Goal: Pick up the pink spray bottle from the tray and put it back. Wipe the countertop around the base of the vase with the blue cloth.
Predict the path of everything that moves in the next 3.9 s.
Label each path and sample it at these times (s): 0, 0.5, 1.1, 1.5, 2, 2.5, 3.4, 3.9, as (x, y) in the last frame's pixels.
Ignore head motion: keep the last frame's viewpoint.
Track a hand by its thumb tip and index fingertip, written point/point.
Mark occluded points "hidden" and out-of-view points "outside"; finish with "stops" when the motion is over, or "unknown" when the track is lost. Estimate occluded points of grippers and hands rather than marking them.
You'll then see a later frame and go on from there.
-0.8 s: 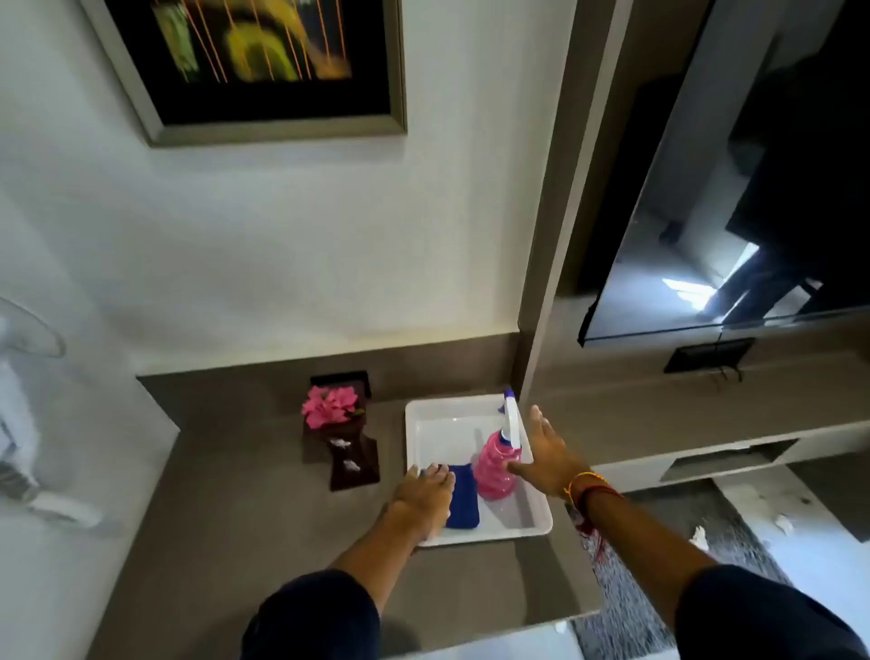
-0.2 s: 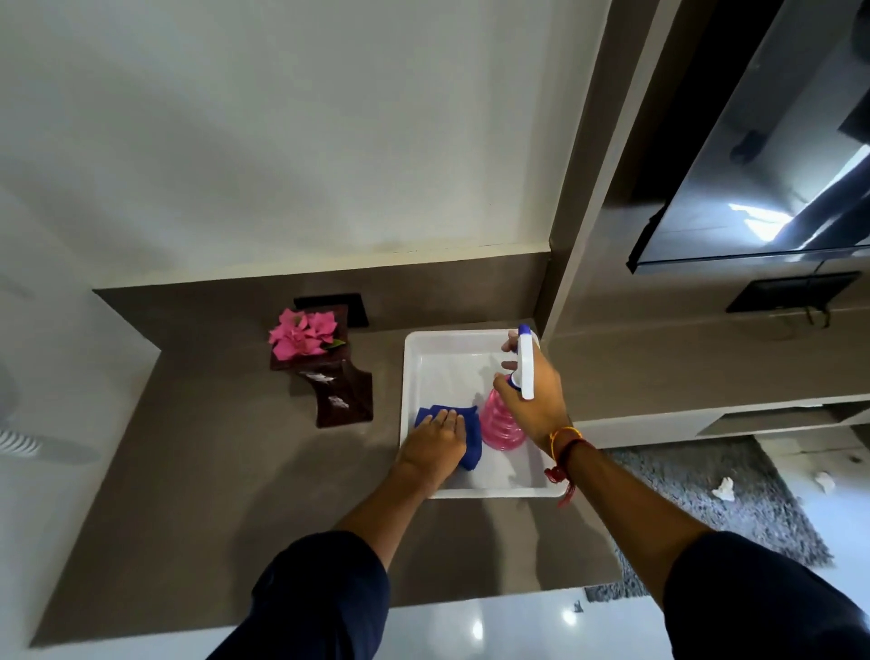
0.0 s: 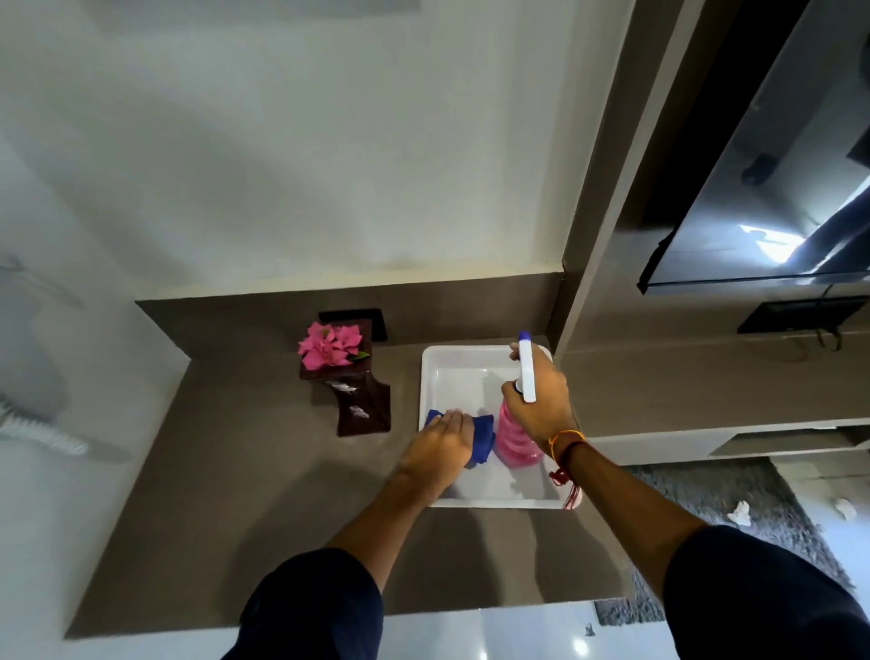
pink spray bottle: (518, 422) (394, 546) (404, 523) (509, 423) (528, 426) (520, 430) stops
blue cloth: (470, 435) (331, 483) (320, 502) (381, 463) (372, 454) (340, 453) (259, 412) (353, 411)
left hand: (461, 450)/(465, 412) (312, 502)/(320, 472) (309, 528)/(308, 501) (348, 521)/(352, 478) (352, 480)/(358, 449) (329, 472)/(328, 451) (279, 419)/(251, 417) (374, 437)/(353, 393)
right hand: (506, 383)/(514, 352) (359, 480)/(362, 482) (373, 463)/(376, 445) (493, 391)/(499, 356) (515, 429)/(555, 325) (360, 378)/(375, 306) (342, 378)/(369, 311) (346, 380)/(361, 334)

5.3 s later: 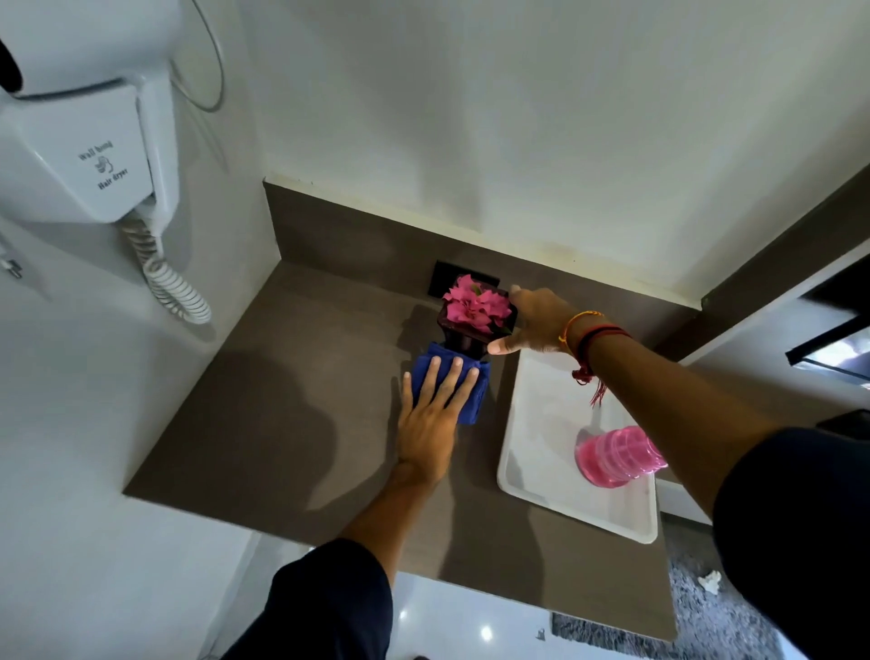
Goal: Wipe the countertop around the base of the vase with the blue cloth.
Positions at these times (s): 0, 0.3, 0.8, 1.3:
blue cloth: (450, 382) (447, 397) (443, 411) (566, 412)
left hand: (450, 429)/(466, 368) (447, 439)/(463, 385) (439, 434)/(454, 405) (551, 408)/(550, 391)
right hand: (485, 349)/(505, 311) (488, 349)/(505, 311) (482, 342)/(501, 300) (582, 351)/(597, 390)

